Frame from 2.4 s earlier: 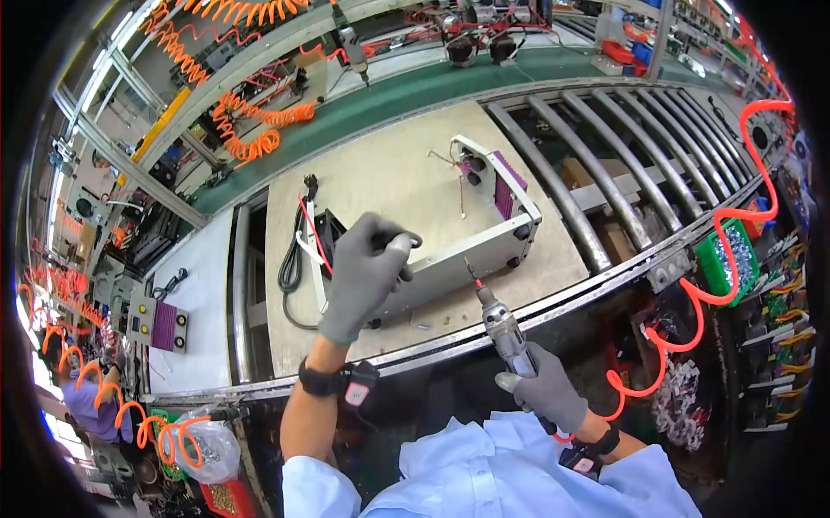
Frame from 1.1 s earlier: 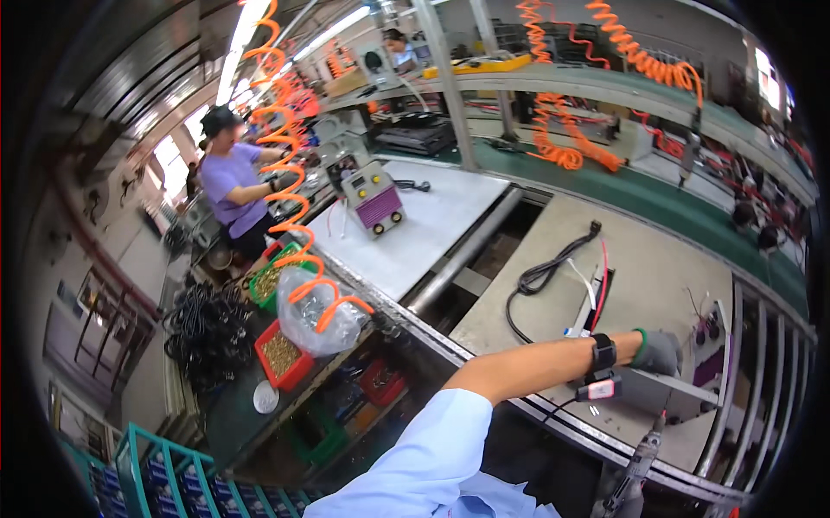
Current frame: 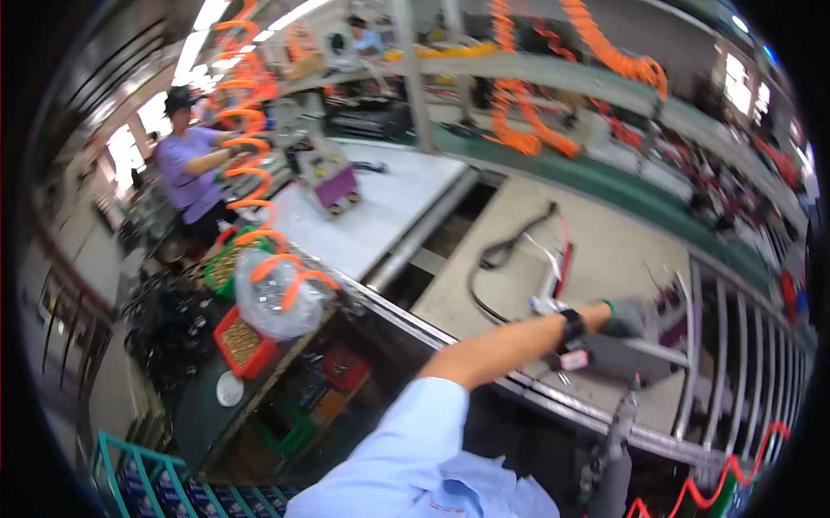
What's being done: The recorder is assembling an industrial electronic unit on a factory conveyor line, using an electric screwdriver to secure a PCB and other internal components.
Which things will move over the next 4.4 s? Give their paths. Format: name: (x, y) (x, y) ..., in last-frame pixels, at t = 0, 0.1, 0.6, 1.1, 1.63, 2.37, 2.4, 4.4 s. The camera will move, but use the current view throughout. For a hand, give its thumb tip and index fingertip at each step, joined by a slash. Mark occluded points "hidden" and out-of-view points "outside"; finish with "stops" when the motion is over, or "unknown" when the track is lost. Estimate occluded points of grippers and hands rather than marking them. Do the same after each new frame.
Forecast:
silver pneumatic screwdriver: (620, 427) (616, 430) (593, 449) (587, 454) (552, 450) (569, 436) (570, 434) (553, 407)
left hand: (638, 337)/(638, 335) (641, 313)/(639, 292) (570, 388)/(574, 382) (592, 392)/(589, 392) (551, 385)/(553, 392) (543, 364)/(545, 359) (543, 365)/(545, 359) (579, 317)/(571, 317)
right hand: (616, 429)/(600, 432) (601, 452)/(597, 446) (574, 471)/(575, 474) (572, 474)/(574, 472) (539, 483)/(543, 474) (553, 458)/(556, 459) (553, 456)/(556, 457) (538, 424)/(531, 431)

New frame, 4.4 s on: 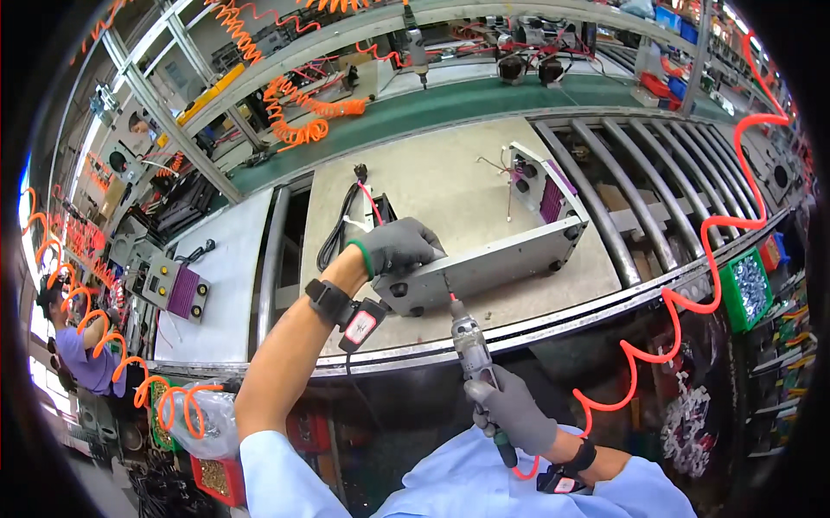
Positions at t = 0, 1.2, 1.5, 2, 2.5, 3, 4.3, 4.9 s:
silver pneumatic screwdriver: (475, 357) (482, 371) (471, 366) (479, 365) (477, 365) (486, 366) (496, 373) (489, 363)
left hand: (442, 257)/(437, 261) (438, 262)/(427, 271) (442, 258)/(434, 264) (449, 264)/(433, 275) (448, 262)/(435, 274) stops
right hand: (469, 384)/(472, 391) (488, 366)/(476, 387) (458, 384)/(465, 382) (477, 382)/(476, 398) (467, 392)/(471, 396) (489, 389)/(475, 385) (514, 384)/(495, 393) (492, 381)/(482, 390)

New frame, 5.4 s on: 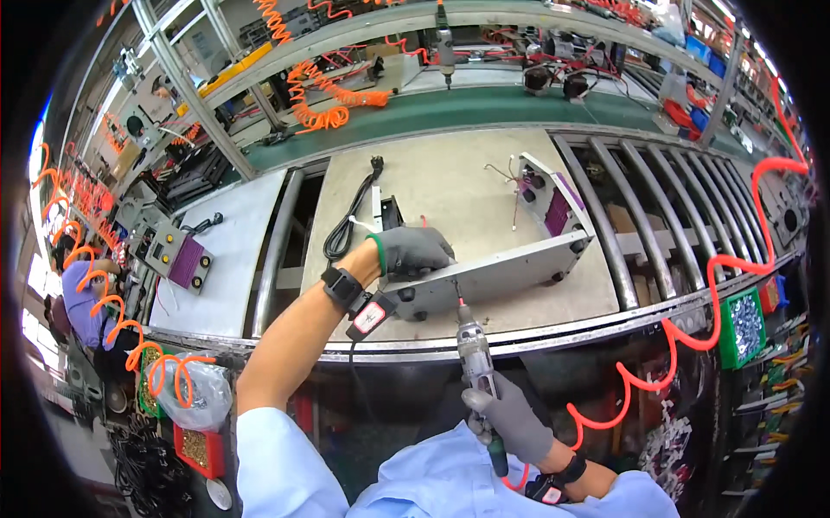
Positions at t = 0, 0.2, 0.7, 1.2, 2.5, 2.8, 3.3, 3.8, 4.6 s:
silver pneumatic screwdriver: (477, 365) (505, 372) (540, 381) (511, 398) (489, 375) (487, 373) (478, 374) (473, 376) (486, 380)
left hand: (452, 268)/(441, 276) (451, 230)/(443, 228) (482, 323)/(479, 320) (477, 322)/(479, 338) (437, 309)/(441, 300) (447, 230)/(446, 236) (450, 282)/(444, 280) (448, 287)/(440, 286) (463, 217)/(449, 218)
right hand: (467, 393)/(470, 392) (495, 408)/(503, 397) (530, 410)/(536, 397) (504, 431)/(513, 413) (481, 401)/(487, 398) (478, 398)/(486, 395) (471, 398)/(475, 394) (466, 401)/(468, 398) (479, 409)/(482, 402)

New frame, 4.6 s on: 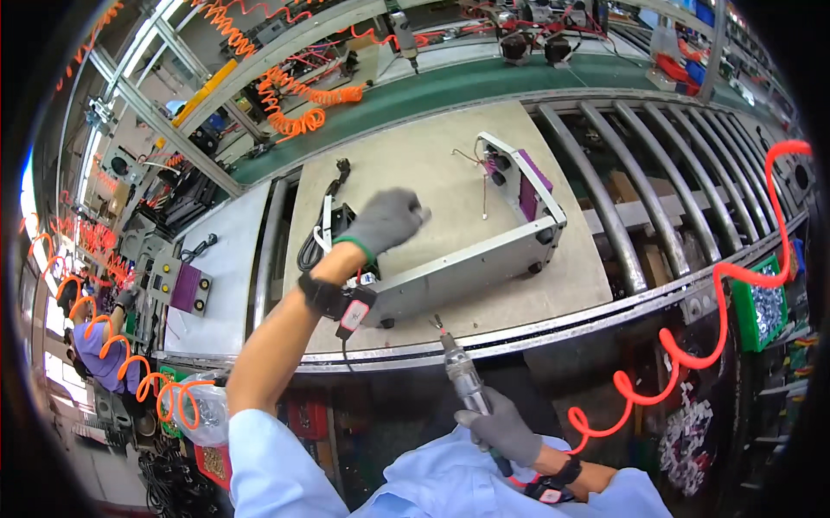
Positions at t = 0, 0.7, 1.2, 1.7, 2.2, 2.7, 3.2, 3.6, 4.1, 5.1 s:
silver pneumatic screwdriver: (467, 385) (531, 368) (508, 400) (502, 409) (502, 399) (517, 359) (519, 360) (515, 360) stops
small metal standoff: (435, 323) (435, 323) (435, 323) (435, 323) (435, 323) (442, 273) (447, 225) hidden hidden hidden
left hand: (426, 213)/(414, 215) (465, 318)/(464, 311) (463, 322)/(467, 331) (459, 342)/(460, 352) (460, 345)/(462, 350) (430, 327)/(432, 320) (444, 214)/(443, 219) (463, 270)/(468, 276) (471, 278)/(472, 279) (471, 282)/(476, 283)
right hand: (459, 417)/(465, 407) (541, 375)/(518, 380) (500, 439)/(509, 418) (501, 452)/(504, 431) (496, 434)/(504, 418) (511, 390)/(515, 380) (510, 391)/(515, 381) (506, 391)/(512, 385) (504, 393)/(512, 388) (505, 385)/(509, 387)

